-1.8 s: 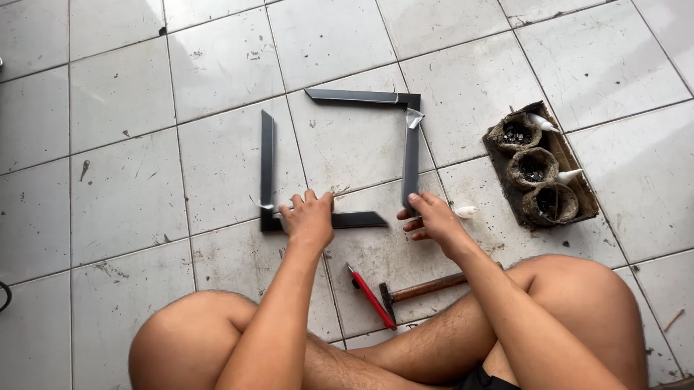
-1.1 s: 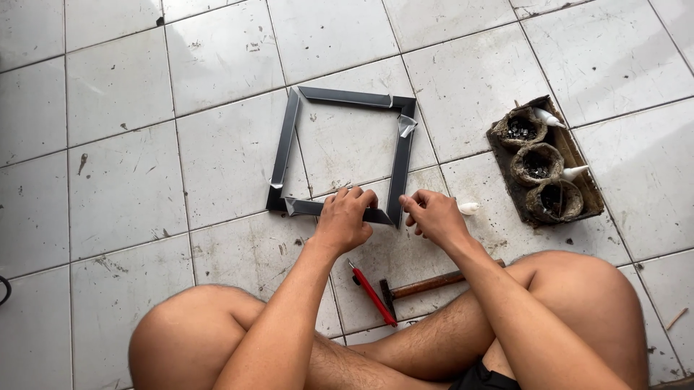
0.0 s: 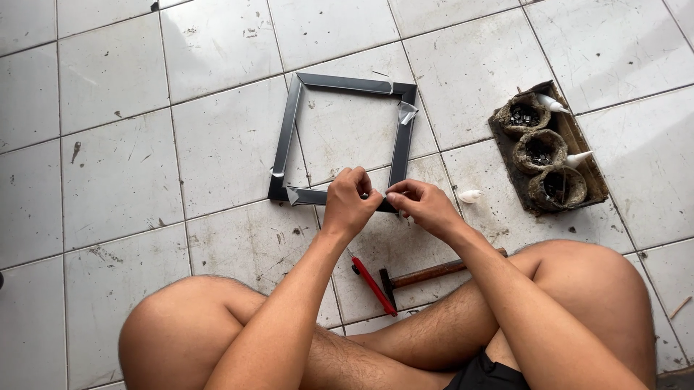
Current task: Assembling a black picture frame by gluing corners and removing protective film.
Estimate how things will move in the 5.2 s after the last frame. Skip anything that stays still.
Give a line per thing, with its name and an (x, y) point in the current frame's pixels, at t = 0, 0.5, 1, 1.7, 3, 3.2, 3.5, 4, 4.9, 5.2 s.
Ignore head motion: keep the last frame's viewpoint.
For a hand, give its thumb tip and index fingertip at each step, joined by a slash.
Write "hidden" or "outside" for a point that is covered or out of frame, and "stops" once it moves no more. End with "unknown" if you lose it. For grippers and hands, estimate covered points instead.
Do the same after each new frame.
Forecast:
black L-shaped frame half: (276, 194) (278, 192) (279, 195) (260, 194) (260, 194) (260, 194) (260, 194) (257, 195) (259, 194) (269, 193)
black L-shaped frame half: (409, 91) (409, 91) (408, 91) (407, 88) (406, 94) (406, 94) (406, 94) (397, 107) (399, 92) (407, 96)
left hand: (374, 194)/(366, 196) (376, 219)/(376, 191) (381, 211)/(378, 192) (382, 181)/(373, 167) (383, 198)/(375, 184) (388, 201)/(381, 186) (388, 191)/(384, 188) (375, 183)/(375, 185) (353, 225)/(358, 203) (367, 222)/(367, 206)
right hand: (391, 199)/(390, 195) (387, 200)/(390, 196) (397, 181)/(404, 216) (392, 205)/(409, 212) (396, 188)/(403, 179) (394, 189)/(399, 178) (390, 187)/(400, 172) (381, 209)/(386, 212) (400, 198)/(409, 193) (398, 208)/(406, 201)

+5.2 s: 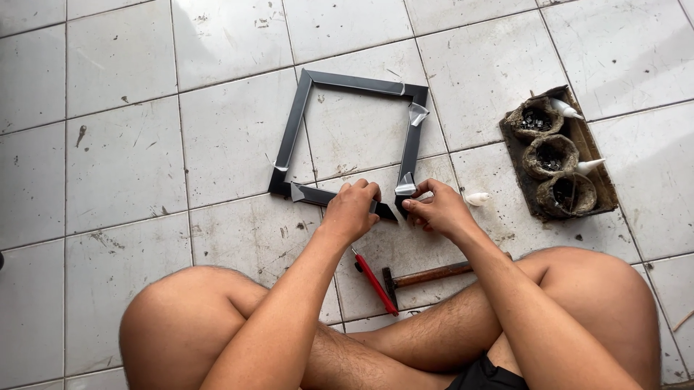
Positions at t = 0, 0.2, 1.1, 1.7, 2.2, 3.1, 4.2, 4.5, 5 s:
black L-shaped frame half: (276, 186) (279, 186) (281, 188) (280, 200) (279, 204) (283, 201) (279, 239) stops
black L-shaped frame half: (420, 93) (422, 95) (423, 97) (413, 95) (409, 96) (411, 94) (349, 92) stops
left hand: (374, 220)/(374, 203) (377, 220)/(377, 205) (378, 220)/(377, 207) (381, 221)/(383, 207) (382, 224)/(383, 209) (386, 222)/(398, 191) (387, 214)/(388, 178) stops
right hand: (406, 206)/(414, 199) (406, 208)/(414, 201) (406, 207)/(409, 222) (407, 207)/(411, 221) (406, 207)/(410, 219) (408, 205)/(413, 211) (416, 216)/(406, 209) (415, 214)/(412, 202) (409, 221)/(403, 198)

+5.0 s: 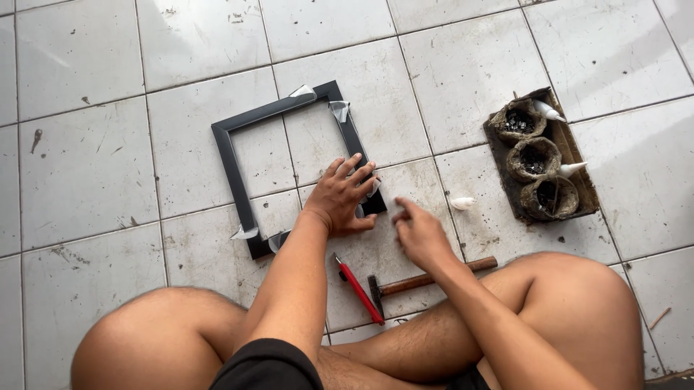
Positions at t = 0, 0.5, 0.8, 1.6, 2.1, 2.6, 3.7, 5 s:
small white glue bottle with orange label: (462, 203) (462, 203) (462, 203) (451, 197) (421, 213) (413, 218) stops
right hand: (397, 228)/(391, 202) (412, 210)/(432, 179) (387, 249)/(379, 244) (442, 201)/(436, 188) (421, 226)/(427, 215) (415, 228)/(420, 220) stops

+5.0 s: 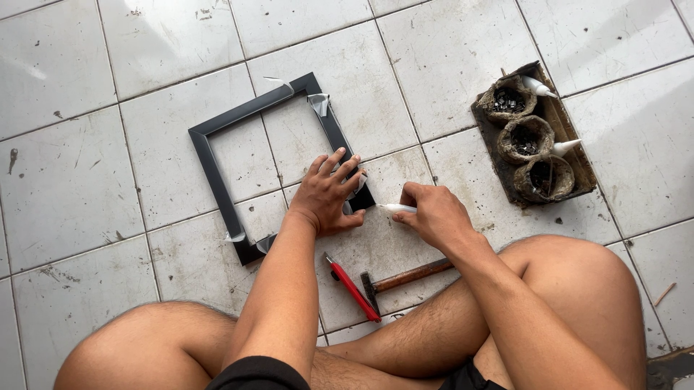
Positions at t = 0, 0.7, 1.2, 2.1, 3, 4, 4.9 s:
black L-shaped frame half: (247, 256) (247, 255) (247, 256) (247, 255) (247, 254) (247, 256) (263, 281)
black L-shaped frame half: (308, 81) (308, 82) (309, 84) (306, 84) (306, 81) (306, 83) (251, 97)
small white glue bottle with orange label: (400, 208) (446, 156) (437, 160) (422, 167) stops
red utility knife: (354, 289) (354, 289) (354, 289) (354, 289) (354, 289) (354, 289) (370, 250)
left hand: (359, 215)/(360, 174) (360, 215)/(361, 174) (361, 214)/(361, 175) (360, 214)/(359, 176) (360, 213)/(359, 174) (359, 214)/(359, 175) (350, 194)/(335, 160)
right hand: (400, 220)/(406, 211) (441, 165)/(446, 146) (420, 183)/(424, 175) (400, 208)/(380, 186) (398, 222)/(389, 189) (387, 216)/(379, 214) (362, 242)/(369, 249)

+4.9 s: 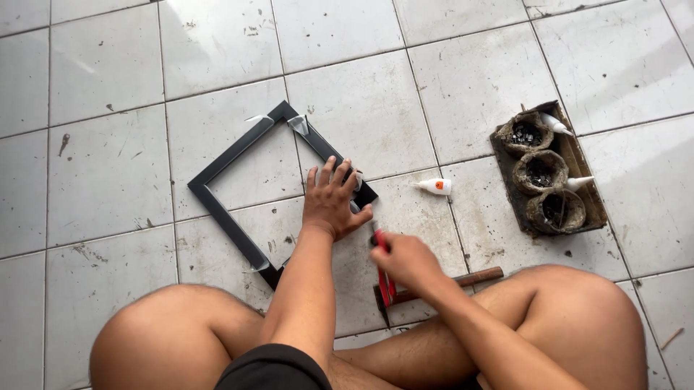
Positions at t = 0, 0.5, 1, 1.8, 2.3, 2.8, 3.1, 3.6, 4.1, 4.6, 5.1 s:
black L-shaped frame half: (278, 284) (277, 283) (279, 284) (277, 283) (275, 282) (243, 246) (217, 245) (216, 244) (214, 156) (214, 151) (320, 90)
black L-shaped frame half: (285, 110) (281, 114) (281, 114) (280, 113) (280, 115) (312, 99) (343, 120) (341, 128) (354, 231) (349, 253) (268, 250)
red utility knife: (383, 263) (388, 231) (387, 231) (386, 231) (394, 255) (399, 269) (403, 268) (404, 274) (410, 266) (411, 258) (399, 271)
left hand: (367, 208)/(355, 175) (369, 209)/(357, 178) (368, 210)/(356, 177) (367, 210)/(356, 177) (367, 211)/(355, 177) (354, 219)/(359, 185) (338, 254)/(345, 240) (347, 234)/(328, 215) (238, 250)/(234, 235) (354, 204)/(329, 183) (329, 223)/(331, 201)
right hand: (377, 255)/(382, 262) (386, 229)/(393, 227) (385, 230)/(393, 227) (385, 229)/(392, 228) (393, 249)/(407, 252) (394, 259)/(411, 255) (397, 267)/(413, 254) (396, 272)/(412, 257) (404, 264)/(418, 253) (395, 249)/(411, 227) (381, 250)/(389, 248)

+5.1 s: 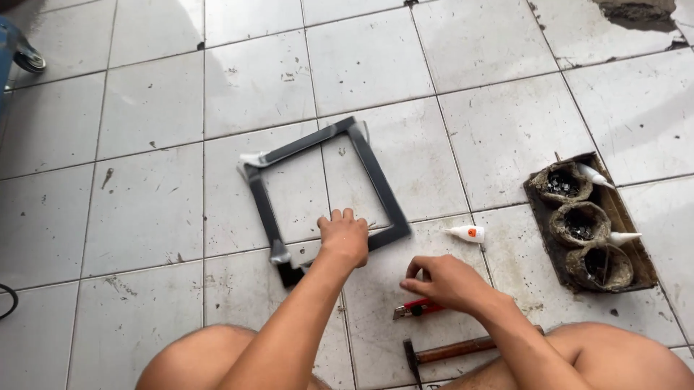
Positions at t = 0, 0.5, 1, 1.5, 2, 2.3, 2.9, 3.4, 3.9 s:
black L-shaped frame half: (349, 125) (374, 129) (378, 136) (379, 139) (378, 135) (378, 135) (367, 124) (368, 129) (370, 130)
black L-shaped frame half: (290, 277) (278, 267) (278, 275) (282, 278) (281, 274) (282, 273) (279, 271) (284, 274) (285, 273)
left hand: (351, 253)/(354, 230) (385, 254)/(403, 224) (386, 264)/(407, 228) (409, 255)/(395, 241) (393, 227)/(392, 225) (387, 262)/(405, 222) (385, 253)/(401, 218) (391, 264)/(408, 217) (394, 263)/(378, 233)
right hand: (406, 284)/(414, 281) (426, 248)/(421, 244) (417, 247)/(424, 233) (423, 240)/(425, 230) (419, 242)/(418, 234) (421, 242)/(418, 233) (408, 250)/(418, 236) (397, 258)/(400, 244) (421, 244)/(412, 237)

